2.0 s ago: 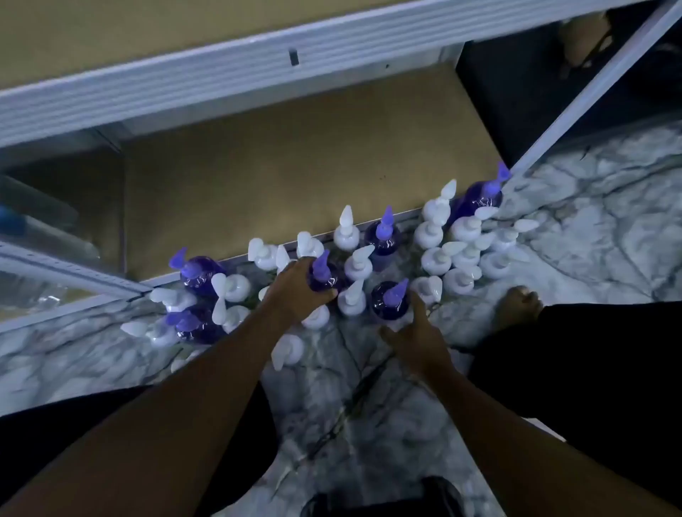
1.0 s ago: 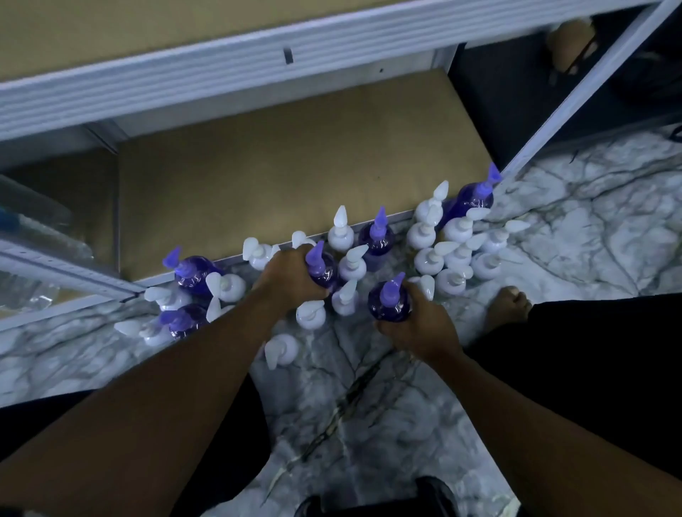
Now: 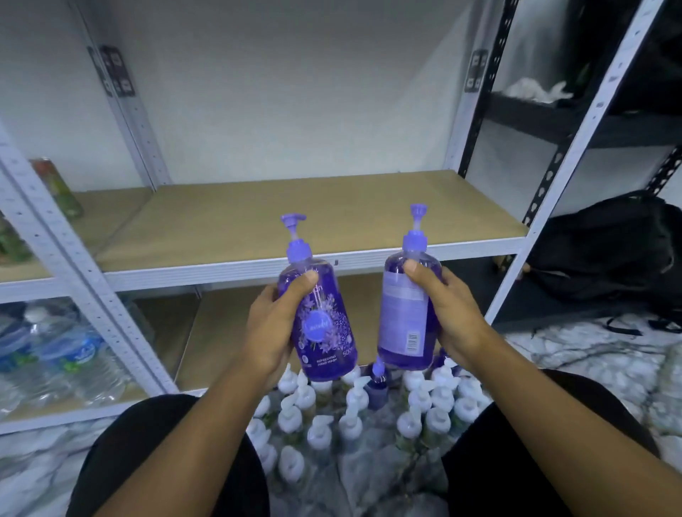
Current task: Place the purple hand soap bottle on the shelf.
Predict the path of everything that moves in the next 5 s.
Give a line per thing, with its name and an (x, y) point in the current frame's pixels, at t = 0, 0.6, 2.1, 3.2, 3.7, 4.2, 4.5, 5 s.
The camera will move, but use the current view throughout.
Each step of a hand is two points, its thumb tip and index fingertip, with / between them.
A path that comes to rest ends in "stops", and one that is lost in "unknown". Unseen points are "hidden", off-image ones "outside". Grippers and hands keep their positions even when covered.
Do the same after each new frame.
purple hand soap bottle: (409, 306) (407, 322) (443, 253) (472, 197) (464, 184) (451, 170) stops
purple hand soap bottle: (317, 317) (337, 328) (373, 259) (406, 207) (406, 208) (406, 206) (405, 206) (411, 200)
left hand: (325, 280)/(317, 282) (334, 277)/(351, 295) (398, 261)/(380, 250) (419, 197)/(415, 202) (417, 197)/(417, 202) (419, 195)/(417, 201) (414, 193)/(415, 199) (425, 197)/(416, 192)
right hand: (398, 270)/(398, 274) (405, 273)/(392, 290) (420, 256)/(429, 244) (454, 207)/(484, 185) (440, 210)/(465, 195) (431, 196)/(452, 182) (430, 192)/(451, 183) (450, 216)/(464, 210)

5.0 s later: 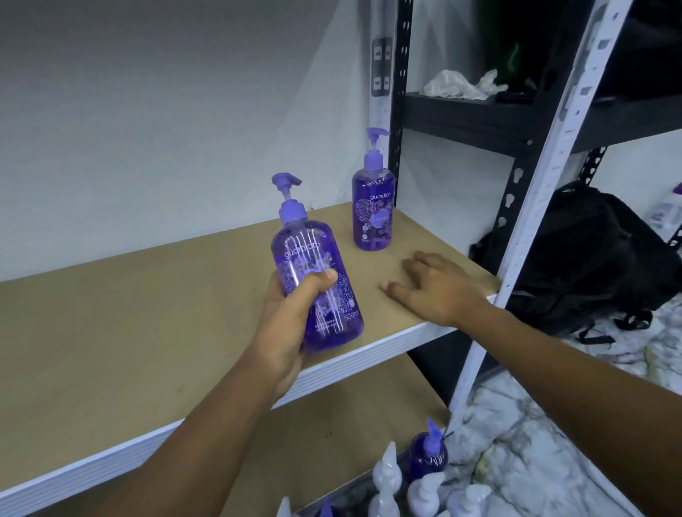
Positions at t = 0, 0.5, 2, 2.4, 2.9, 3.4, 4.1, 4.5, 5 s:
purple hand soap bottle: (315, 280) (338, 268) (331, 212) stops
purple hand soap bottle: (425, 455) (425, 455) (425, 455) (425, 455) (425, 455) (425, 455) (426, 452) (425, 450) (439, 439)
purple hand soap bottle: outside outside outside outside outside outside outside (337, 513) (339, 501)
left hand: (334, 280)/(322, 262) (367, 289)/(325, 244) (349, 243)/(315, 233) (351, 271)/(313, 253) (362, 413)/(344, 389) outside outside/(322, 509) (356, 516)/(325, 486) outside/(333, 485)
right hand: (385, 280)/(403, 262) (386, 281)/(402, 261) (385, 280)/(401, 260) (393, 281)/(403, 265) (430, 380)/(437, 347) (446, 474)/(461, 468) (406, 465)/(431, 442) (411, 463)/(438, 441) (430, 456)/(443, 425)

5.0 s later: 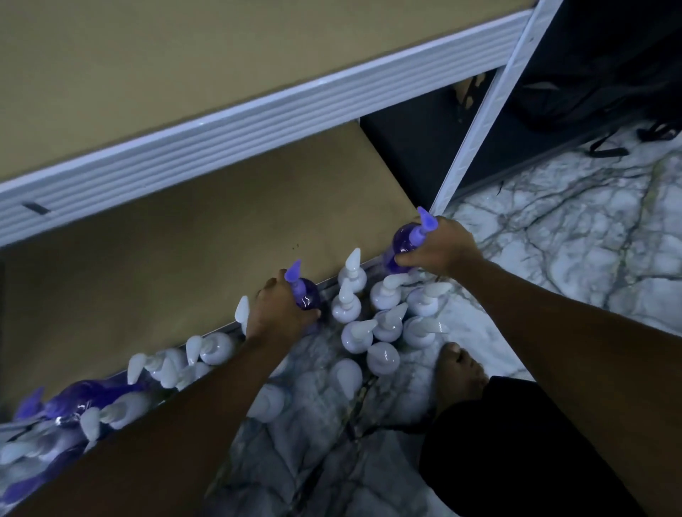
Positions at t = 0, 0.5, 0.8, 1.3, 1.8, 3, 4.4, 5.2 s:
purple hand soap bottle: (408, 244) (445, 202) (416, 135) (292, 242) (270, 200) outside outside outside
purple hand soap bottle: (305, 298) (244, 293) (62, 302) outside outside outside outside outside
left hand: (320, 310)/(293, 284) (270, 288)/(233, 236) outside outside/(48, 233) outside/(62, 213) unknown
right hand: (395, 257)/(414, 231) (443, 199)/(454, 136) outside (208, 18)/(258, 133) (211, 156)/(237, 150) outside outside outside

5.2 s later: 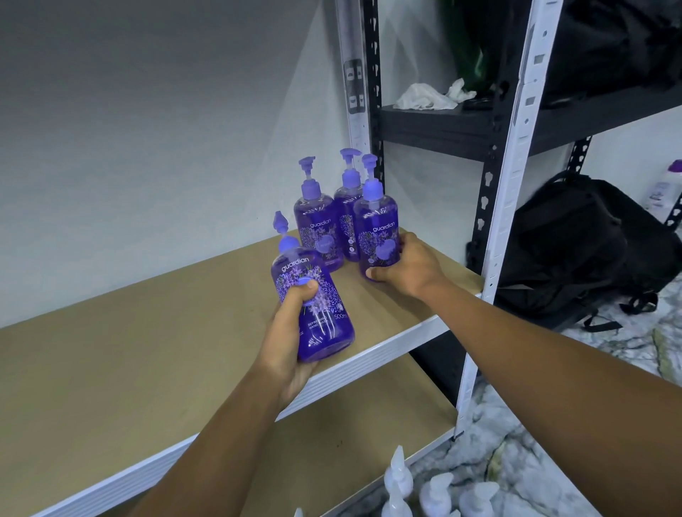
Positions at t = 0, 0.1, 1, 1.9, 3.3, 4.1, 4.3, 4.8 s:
purple hand soap bottle: (312, 303) (312, 303) (342, 274) (335, 246) stops
left hand: (324, 287)/(329, 287) (320, 288)/(328, 287) (370, 285)/(342, 255) (356, 279)/(322, 260) outside outside outside outside
right hand: (365, 275)/(391, 245) (364, 276)/(391, 246) (396, 290)/(411, 264) (397, 290)/(410, 266) outside outside outside outside

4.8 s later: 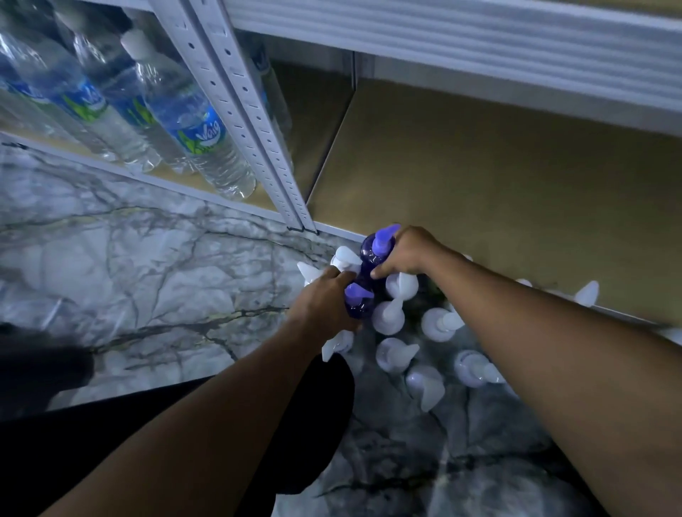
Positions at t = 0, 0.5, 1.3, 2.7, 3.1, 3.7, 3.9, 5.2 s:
purple hand soap bottle: (377, 254) (417, 227) hidden hidden hidden hidden hidden hidden
purple hand soap bottle: (358, 300) (360, 281) outside outside hidden hidden hidden hidden
left hand: (358, 327)/(354, 276) (376, 309)/(359, 279) unknown
right hand: (370, 278)/(383, 254) (405, 252)/(419, 226) unknown

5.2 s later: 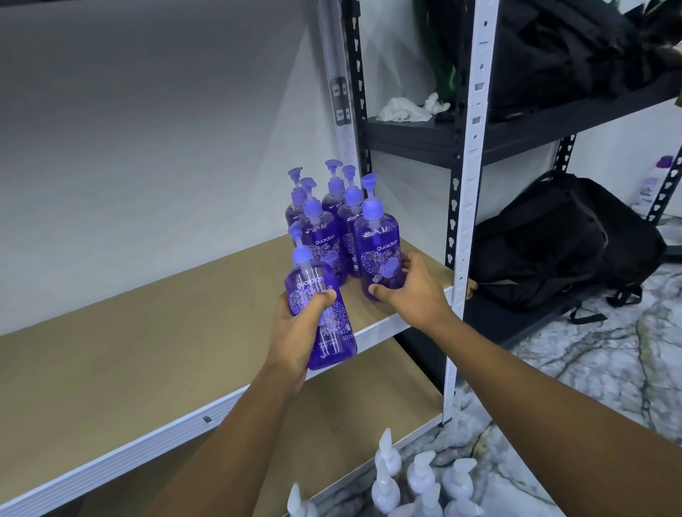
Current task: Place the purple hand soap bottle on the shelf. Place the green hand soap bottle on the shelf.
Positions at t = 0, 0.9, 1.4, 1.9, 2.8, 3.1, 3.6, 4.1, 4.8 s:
purple hand soap bottle: (320, 312) (336, 283) (336, 268) (334, 265) (339, 275) stops
white hand soap bottle with green label: outside outside outside outside outside outside outside outside (226, 498)
left hand: (335, 295)/(317, 287) (359, 327)/(322, 292) (355, 303)/(323, 280) (355, 303)/(319, 281) outside/(388, 502) outside outside outside outside
right hand: (368, 289)/(396, 258) (390, 304)/(409, 276) (390, 303)/(407, 277) (390, 303)/(406, 277) outside outside outside outside (194, 493)/(219, 456)

